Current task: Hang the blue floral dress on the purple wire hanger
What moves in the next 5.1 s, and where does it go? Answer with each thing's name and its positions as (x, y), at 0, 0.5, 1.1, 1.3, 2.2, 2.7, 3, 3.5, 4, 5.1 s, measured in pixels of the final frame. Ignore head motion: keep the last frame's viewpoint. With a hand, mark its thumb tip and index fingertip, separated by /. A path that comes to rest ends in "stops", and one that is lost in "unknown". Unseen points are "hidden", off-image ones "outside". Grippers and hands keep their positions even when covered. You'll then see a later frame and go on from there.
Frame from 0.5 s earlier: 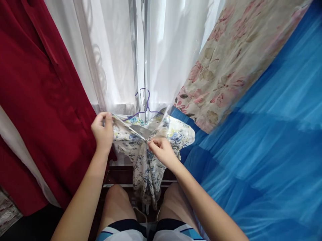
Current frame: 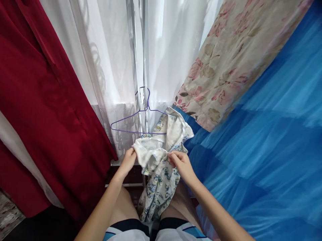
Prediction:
blue floral dress: (161, 164) (182, 159) (160, 183) (149, 177) (143, 154) (145, 153) (147, 152) (150, 151) (165, 181) hidden
purple wire hanger: (147, 117) (147, 117) (147, 117) (147, 117) (147, 117) (150, 111) (152, 108) (154, 105) (155, 137) hidden
left hand: (140, 147)/(138, 151) (183, 171)/(186, 174) (133, 178)/(126, 183) (113, 154)/(113, 155) unknown
right hand: (168, 154)/(170, 164) (165, 190)/(161, 174) (173, 162)/(183, 168) (170, 150)/(172, 154) (172, 126)/(176, 130) unknown

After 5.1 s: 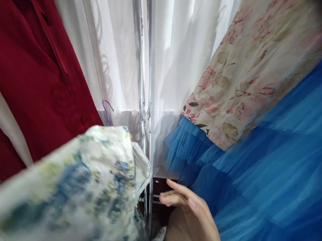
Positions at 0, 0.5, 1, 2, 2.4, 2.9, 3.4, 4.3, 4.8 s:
blue floral dress: hidden hidden (126, 182) (132, 178) (131, 173) (128, 186) (123, 172) (150, 227) (147, 179)
right hand: (187, 198)/(168, 184) (174, 202)/(157, 213) (153, 210)/(145, 216) (143, 213)/(142, 226) (139, 139)/(142, 150) (134, 141)/(134, 148) (130, 170)/(133, 178) (162, 190)/(163, 200) (168, 129)/(168, 133)

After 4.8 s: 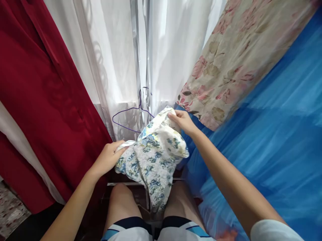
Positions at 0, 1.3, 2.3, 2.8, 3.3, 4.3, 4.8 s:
blue floral dress: (153, 157) (149, 157) (125, 182) (110, 198) (147, 153) (145, 161) (145, 162)
purple wire hanger: (139, 114) (140, 110) (138, 140) (136, 154) (165, 104) (153, 114) (153, 114)
left hand: (128, 147)/(129, 150) (120, 114)/(122, 118) unknown
right hand: (168, 114)/(168, 119) (193, 127)/(183, 135) (166, 189)/(156, 185) (167, 175)/(164, 152) (184, 138)/(187, 122) (153, 186)/(151, 190) (155, 184)/(156, 186)

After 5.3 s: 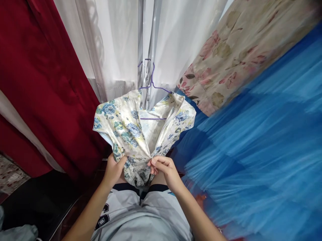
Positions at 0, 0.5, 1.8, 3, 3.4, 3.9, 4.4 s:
blue floral dress: (138, 139) (144, 136) (146, 131) (156, 122) (167, 123) (163, 136) (151, 168)
right hand: (151, 162)/(148, 167) (145, 166)/(144, 174) (163, 101)/(159, 103) (155, 125)/(152, 131) (173, 129)/(170, 132) (169, 145)/(168, 147) (152, 151)/(149, 160)

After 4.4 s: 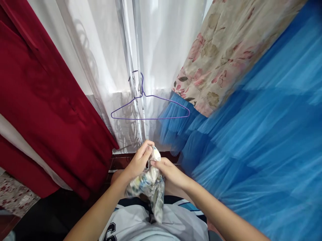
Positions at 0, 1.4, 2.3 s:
blue floral dress: (150, 181) (138, 150) (136, 148)
left hand: (152, 148)/(156, 150) (108, 128)/(108, 130) (107, 125)/(109, 126)
right hand: (149, 162)/(149, 172) (154, 128)/(152, 123) (154, 123)/(156, 128)

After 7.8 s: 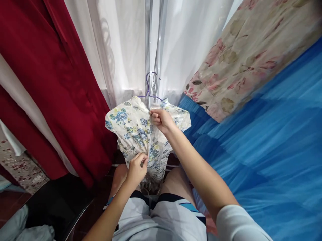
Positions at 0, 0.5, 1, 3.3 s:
blue floral dress: (145, 139) (147, 140) (142, 129) (170, 141)
left hand: (147, 160)/(148, 162) (142, 117)/(144, 113) unknown
right hand: (151, 111)/(153, 113) (148, 113)/(151, 118) (146, 129)/(149, 133) (163, 107)/(163, 109)

